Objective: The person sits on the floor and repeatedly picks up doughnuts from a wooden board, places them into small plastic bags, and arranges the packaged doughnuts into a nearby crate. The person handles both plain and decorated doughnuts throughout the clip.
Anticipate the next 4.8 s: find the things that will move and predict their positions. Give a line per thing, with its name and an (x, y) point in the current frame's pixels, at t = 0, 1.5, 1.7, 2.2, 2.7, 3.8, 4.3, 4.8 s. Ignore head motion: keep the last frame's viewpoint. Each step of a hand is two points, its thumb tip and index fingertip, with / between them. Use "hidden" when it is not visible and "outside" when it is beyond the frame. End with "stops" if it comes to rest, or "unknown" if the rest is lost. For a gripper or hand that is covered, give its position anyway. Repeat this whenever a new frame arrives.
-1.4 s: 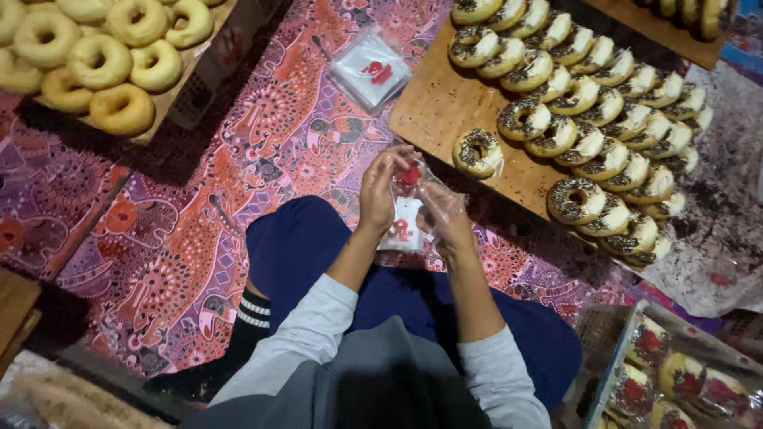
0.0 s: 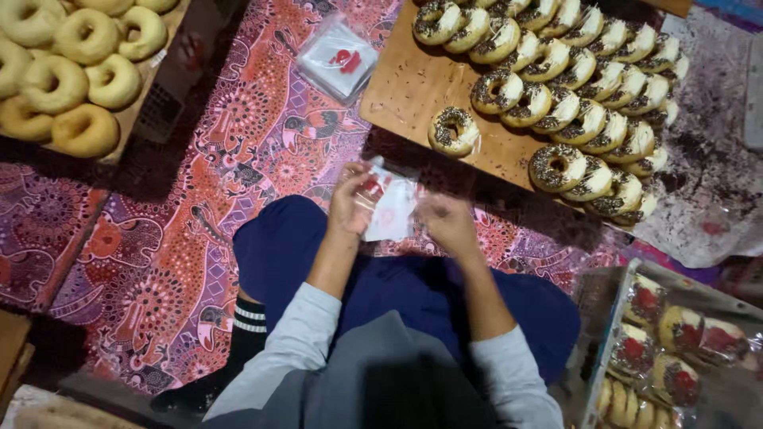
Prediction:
chocolate sprinkle and cream doughnut: (453, 131) (453, 131) (453, 131) (451, 132) (412, 210) (331, 247) (290, 311) (304, 277)
clear plastic bag with red logo: (373, 188) (361, 191) (361, 193) (360, 189) (356, 172) (329, 238) (301, 295) (313, 262)
left hand: (366, 177)/(358, 169) (350, 184)/(349, 178) (349, 184)/(348, 179) (346, 177)/(350, 175) (333, 161)/(350, 157) (341, 271)/(344, 256) (291, 272)/(298, 264) (298, 281)/(300, 271)
right hand: (423, 204)/(422, 191) (485, 133)/(484, 142) (480, 135)/(482, 144) (444, 163)/(492, 121) (418, 233)/(443, 194) (359, 254)/(353, 223) (300, 286)/(288, 271) (342, 288)/(341, 253)

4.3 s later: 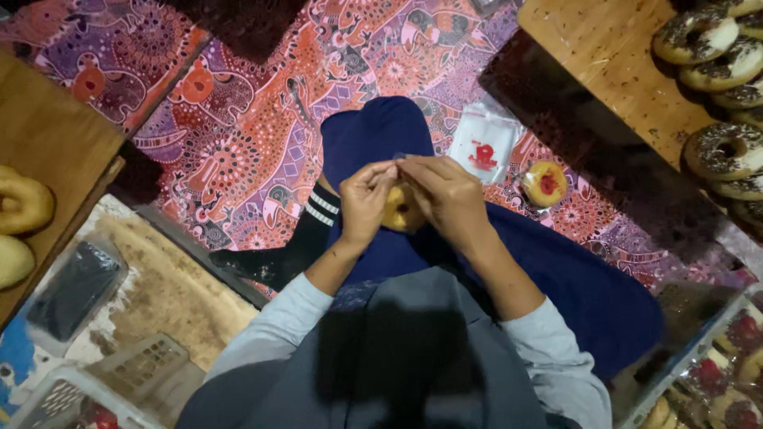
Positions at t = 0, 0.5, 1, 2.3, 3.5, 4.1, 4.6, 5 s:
chocolate sprinkle and cream doughnut: (402, 206) (418, 178) (404, 203) (403, 182) (546, 176) (732, 316) outside outside
clear plastic bag with red logo: (402, 198) (418, 169) (402, 202) (402, 182) (550, 179) (731, 316) outside outside
clear plastic bag with red logo: (483, 147) (483, 147) (483, 147) (483, 147) (483, 147) (483, 147) (483, 147) (488, 130)
left hand: (392, 173)/(400, 167) (406, 182)/(411, 172) (370, 178)/(385, 172) (371, 183)/(372, 195) (541, 160)/(547, 156) (666, 338)/(726, 350) (535, 229)/(546, 220) (485, 159)/(487, 149)
right hand: (409, 186)/(403, 167) (436, 205)/(442, 169) (440, 177)/(427, 170) (438, 185)/(445, 199) (612, 170)/(597, 176) (731, 332)/(713, 302) outside outside

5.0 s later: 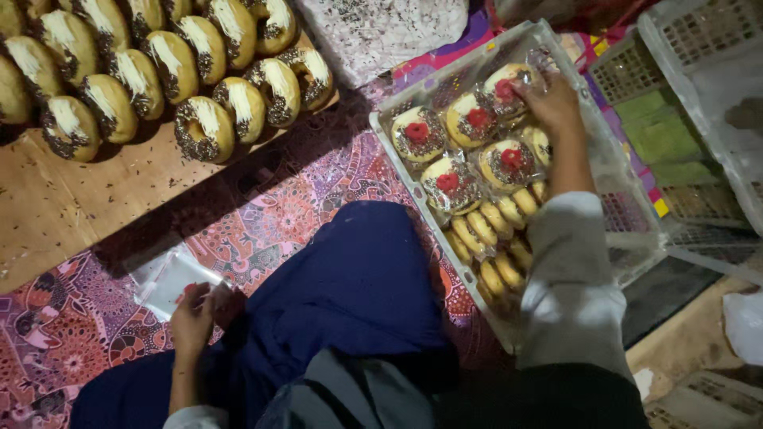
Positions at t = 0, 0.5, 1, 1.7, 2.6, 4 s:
clear plastic bag with red logo: (181, 286) (188, 287) (192, 282) (181, 281) (194, 280) (94, 269)
left hand: (211, 295)/(206, 285) (208, 295)/(202, 285) (193, 283)/(181, 281) (177, 286)/(167, 282) (180, 276)/(184, 277) (194, 296)/(189, 295)
right hand: (517, 88)/(534, 79) (549, 79)/(555, 86) (538, 114)/(547, 107) (364, 191)/(346, 173) (264, 200)/(266, 175) (151, 279)/(115, 254)

